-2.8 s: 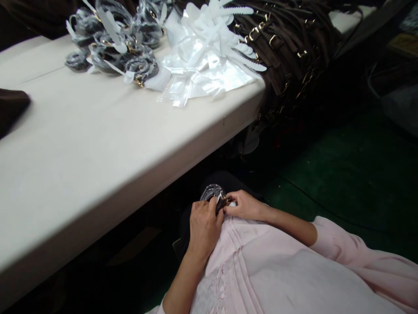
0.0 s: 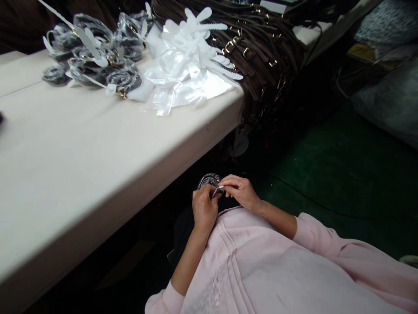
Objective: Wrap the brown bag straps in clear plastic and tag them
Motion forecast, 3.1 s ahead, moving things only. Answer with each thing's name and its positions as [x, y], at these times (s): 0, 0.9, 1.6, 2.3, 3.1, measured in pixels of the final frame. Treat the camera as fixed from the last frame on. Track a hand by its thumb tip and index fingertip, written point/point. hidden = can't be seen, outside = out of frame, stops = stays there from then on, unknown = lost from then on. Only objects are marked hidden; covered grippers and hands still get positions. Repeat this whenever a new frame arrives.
left hand: [217, 193]/[217, 194] [208, 190]/[212, 190] [210, 193]/[211, 194] [208, 192]/[211, 190] [207, 189]/[208, 190]
right hand: [222, 187]/[217, 187] [210, 191]/[208, 189] [209, 192]/[212, 193] [210, 190]/[211, 192] [212, 186]/[216, 195]

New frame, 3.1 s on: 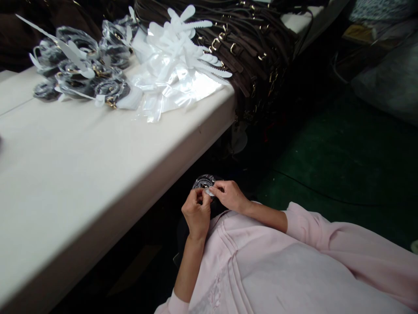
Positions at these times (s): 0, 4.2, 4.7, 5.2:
coiled plastic-wrapped strap with white tag: [205, 188] [69, 47] stops
right hand: [211, 187]/[216, 196] [245, 32]/[250, 28] [250, 17]/[256, 10] [251, 32]/[250, 27]

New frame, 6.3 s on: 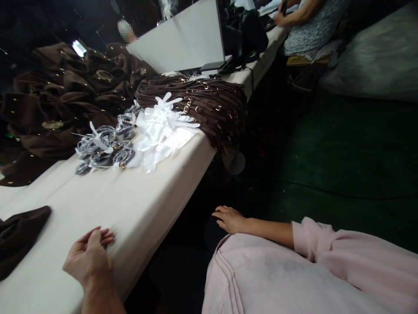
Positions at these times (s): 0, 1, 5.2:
right hand: [218, 223]/[211, 217] [217, 192]/[216, 192] [208, 189]/[208, 204]

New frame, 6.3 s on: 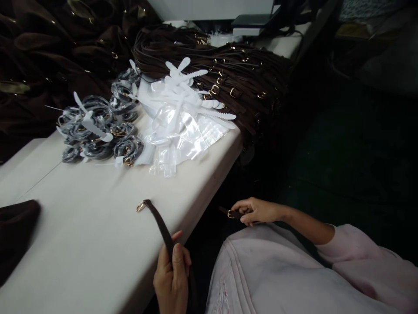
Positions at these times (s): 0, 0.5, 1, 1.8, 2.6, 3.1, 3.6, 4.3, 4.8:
brown strap with gold buckle: [196, 257] [220, 226] [200, 262] [216, 224] [220, 234] [220, 222] [221, 223] [198, 238] [200, 237]
right hand: [241, 223]/[231, 216] [243, 238]/[229, 231] [219, 268]/[202, 262] [233, 188]/[229, 187] [219, 206]/[212, 223] [230, 177]/[229, 179] [227, 179]/[219, 185] [211, 245]/[211, 260] [209, 217]/[206, 227]

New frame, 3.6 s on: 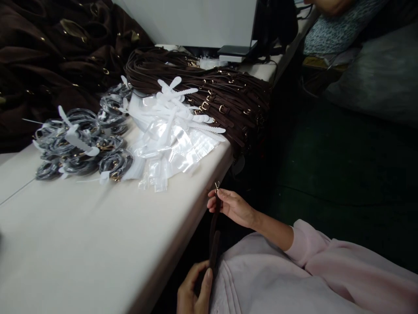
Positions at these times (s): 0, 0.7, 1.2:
brown strap with gold buckle: [214, 237] [190, 256] [193, 255]
right hand: [218, 190]/[211, 196] [205, 262]/[205, 280] [202, 232]/[199, 242]

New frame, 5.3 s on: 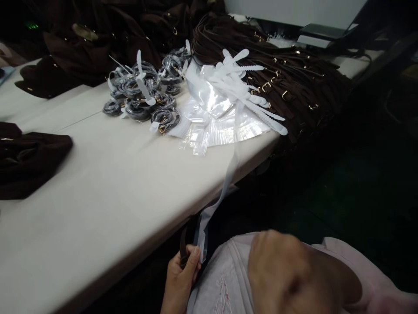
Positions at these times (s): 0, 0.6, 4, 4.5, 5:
brown strap with gold buckle: [184, 246] [215, 245] [183, 241] [182, 231] [217, 204]
long clear plastic sleeve: [225, 183] [234, 178] [212, 263] [239, 230] [251, 201]
left hand: [200, 246]/[199, 260] [229, 250]/[228, 247] [199, 238]/[201, 230] [191, 225]/[192, 223] [222, 207]/[224, 208]
right hand: outside [226, 240]/[236, 241] unknown

